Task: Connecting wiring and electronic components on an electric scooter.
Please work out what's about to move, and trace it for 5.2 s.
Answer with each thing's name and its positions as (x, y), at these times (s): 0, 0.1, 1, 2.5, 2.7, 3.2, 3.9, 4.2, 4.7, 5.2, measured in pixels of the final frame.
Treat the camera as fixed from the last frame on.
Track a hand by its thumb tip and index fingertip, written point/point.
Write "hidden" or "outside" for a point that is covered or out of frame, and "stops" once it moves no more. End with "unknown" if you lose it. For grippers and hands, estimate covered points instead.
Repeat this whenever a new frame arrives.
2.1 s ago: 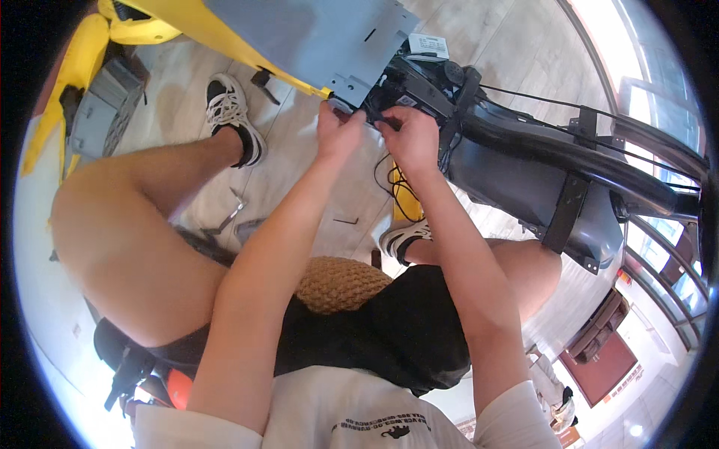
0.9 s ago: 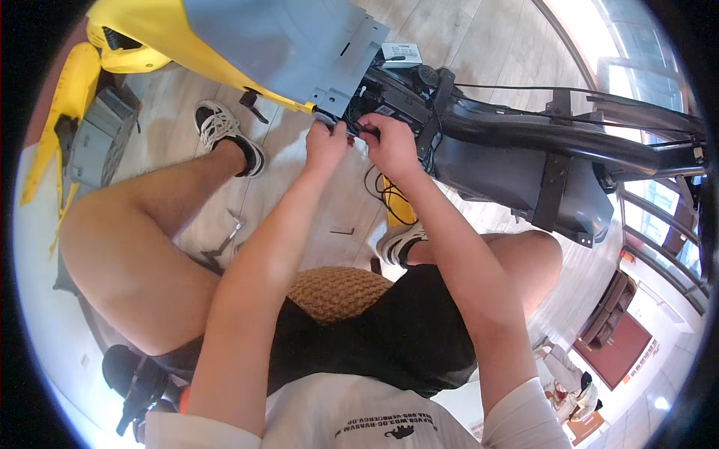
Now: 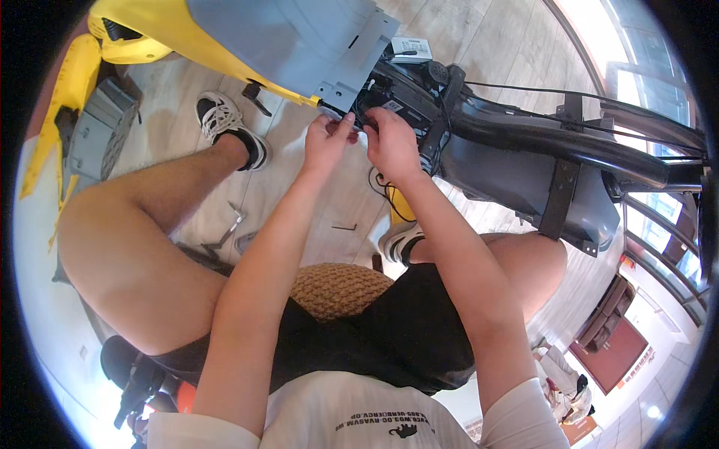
left hand: (352, 113)/(349, 121) (352, 114)/(349, 122) (355, 131)/(353, 125) (351, 123)/(346, 121) stops

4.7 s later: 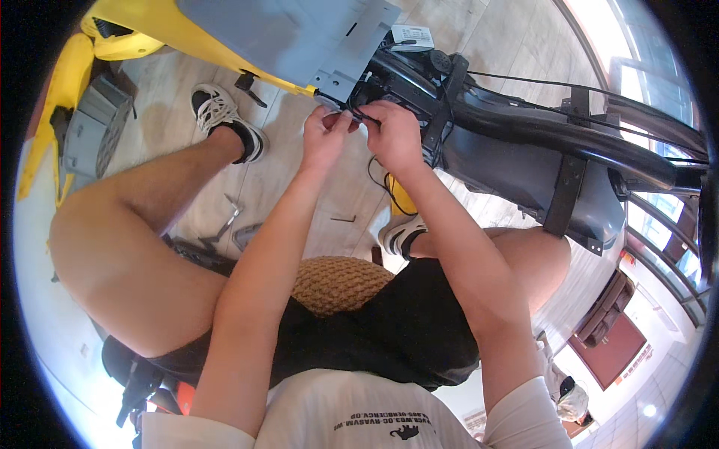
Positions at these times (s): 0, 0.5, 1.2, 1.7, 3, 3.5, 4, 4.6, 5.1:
left hand: (348, 112)/(346, 108) (348, 112)/(346, 108) (351, 112)/(344, 105) (353, 111)/(346, 102) (355, 112)/(348, 108) (346, 106)/(339, 103) (347, 109)/(337, 98) stops

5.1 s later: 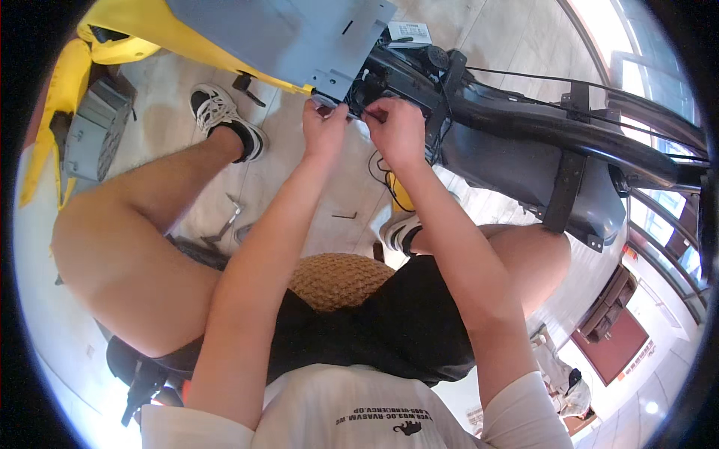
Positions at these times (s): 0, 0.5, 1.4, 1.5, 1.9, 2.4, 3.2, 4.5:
thin black cable with connector: (356, 116) (364, 114) (366, 120) (367, 118) (360, 119) (364, 130) (374, 132) (352, 109)
black rectangular electronic module: (408, 89) (408, 89) (408, 89) (408, 89) (408, 89) (396, 92) (396, 90) (400, 77)
left hand: (344, 105)/(332, 99) (356, 106)/(350, 106) (354, 104)/(354, 106) (356, 105)/(355, 106) (353, 105)/(352, 116) (362, 105)/(360, 122) (371, 121)/(377, 127) (338, 98)/(337, 98)
right hand: (371, 119)/(370, 111) (384, 132)/(367, 118) (386, 127)/(379, 125) (380, 127)/(375, 123) (373, 126)/(372, 123) (395, 115)/(399, 97) (404, 112)/(415, 86) (403, 100)/(421, 74)

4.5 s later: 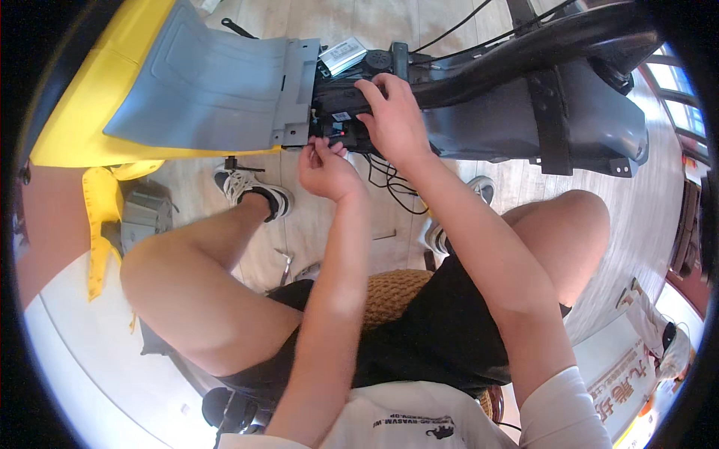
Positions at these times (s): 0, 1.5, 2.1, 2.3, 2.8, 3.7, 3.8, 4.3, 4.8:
left hand: (318, 139)/(319, 139) (358, 143)/(321, 122) (353, 152)/(324, 130) (352, 149)/(326, 128) (356, 157)/(322, 135) (365, 150)/(327, 127) (364, 151)/(325, 128) (369, 158)/(325, 124) (351, 150)/(335, 128)
right hand: (365, 116)/(364, 85) (351, 143)/(337, 126) (334, 131)/(333, 126) (331, 128)/(330, 123) (333, 140)/(335, 139) (355, 143)/(351, 127) (358, 141)/(354, 129) (345, 153)/(340, 138) (346, 145)/(340, 135)

